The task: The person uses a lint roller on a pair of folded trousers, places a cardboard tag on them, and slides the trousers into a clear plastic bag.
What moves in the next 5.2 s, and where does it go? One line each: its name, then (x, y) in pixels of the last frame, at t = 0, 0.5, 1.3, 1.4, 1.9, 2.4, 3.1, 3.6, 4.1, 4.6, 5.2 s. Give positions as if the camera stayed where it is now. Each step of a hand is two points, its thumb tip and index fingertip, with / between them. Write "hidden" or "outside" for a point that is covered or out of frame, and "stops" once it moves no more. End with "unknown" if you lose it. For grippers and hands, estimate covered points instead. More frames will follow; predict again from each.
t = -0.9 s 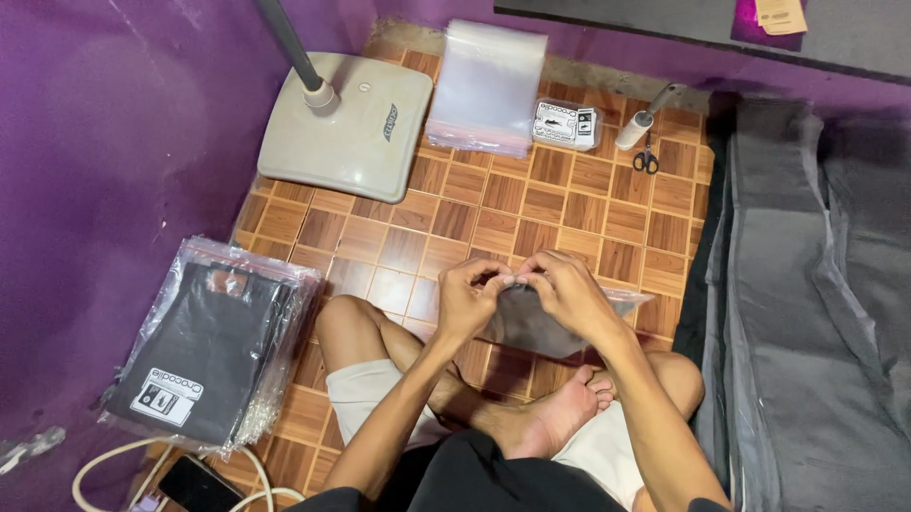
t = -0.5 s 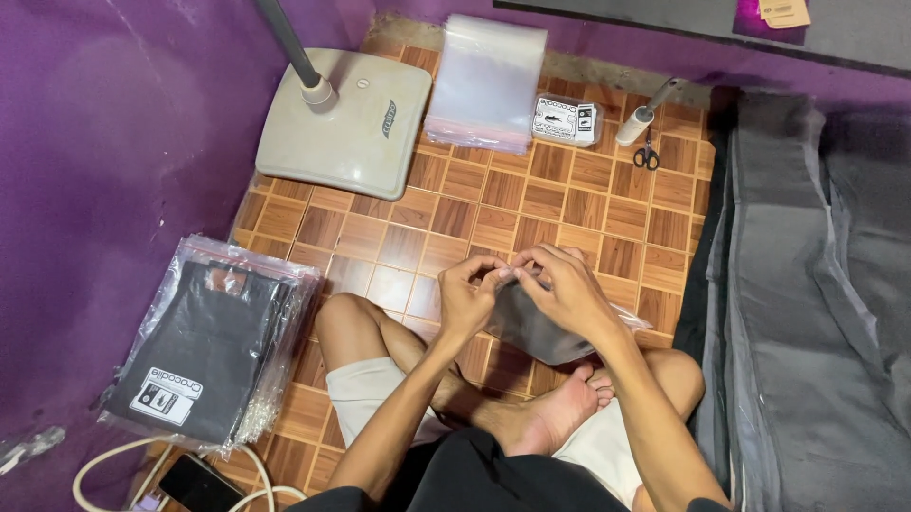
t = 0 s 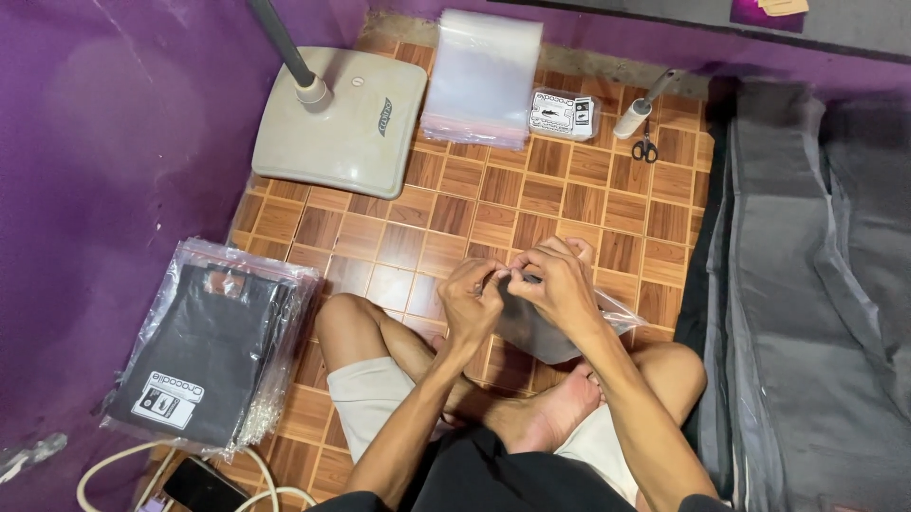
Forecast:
dark folded trousers in a clear plastic bag: (538, 327) (534, 311) (497, 271) (497, 271) (533, 317) (485, 302) (511, 273) (511, 264) (510, 258) (508, 266) (506, 264)
left hand: (502, 270)/(506, 274) (494, 265)/(495, 270) (432, 251)/(433, 252) (444, 256)/(446, 257) (516, 344)/(516, 330) (441, 260)/(439, 266) (487, 285)/(481, 258) (490, 276)/(485, 249) (511, 286)/(500, 234) (508, 283)/(501, 236) (481, 258)/(476, 227)
right hand: (510, 273)/(518, 274) (546, 271)/(549, 272) (651, 287)/(645, 302) (606, 303)/(590, 320) (565, 268)/(563, 286) (515, 298)/(512, 298) (506, 288)/(528, 255) (537, 289)/(555, 261) (513, 261)/(536, 224) (511, 261)/(533, 228) (540, 261)/(555, 234)

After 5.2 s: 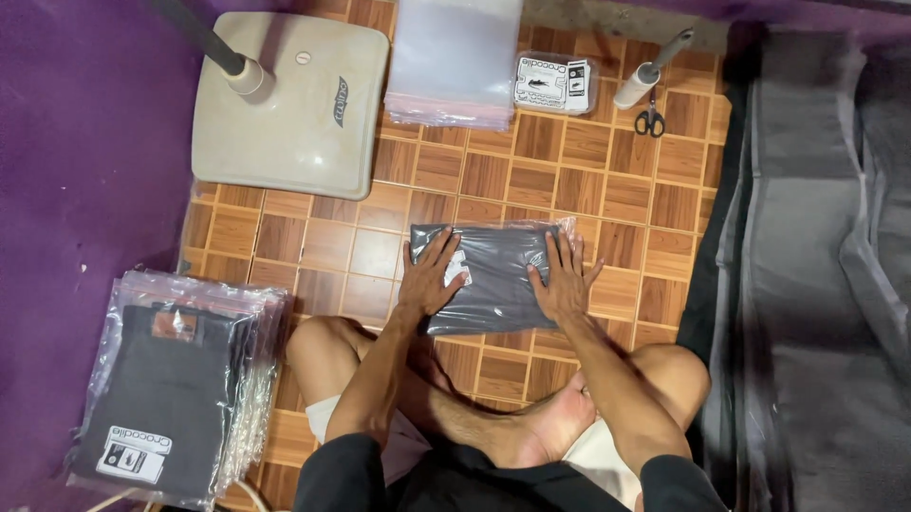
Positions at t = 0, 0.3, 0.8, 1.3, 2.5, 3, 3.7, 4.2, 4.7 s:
dark folded trousers in a clear plastic bag: (494, 276) (494, 276) (492, 290) (496, 278) (505, 277) (507, 275) (501, 272) (452, 268) (161, 400)
left hand: (465, 274)/(457, 237) (462, 277)/(466, 247) (430, 289)/(423, 263) (429, 279)/(426, 251) (474, 312)/(464, 273) (443, 270)/(437, 256) (424, 279)/(418, 268) (379, 315)/(357, 291) outside
right hand: (532, 267)/(548, 234) (533, 270)/(548, 239) (530, 294)/(569, 265) (568, 278)/(573, 262) (532, 284)/(544, 261) (575, 267)/(583, 255) (575, 280)/(583, 278) (549, 242)/(545, 243) (223, 287)/(214, 283)

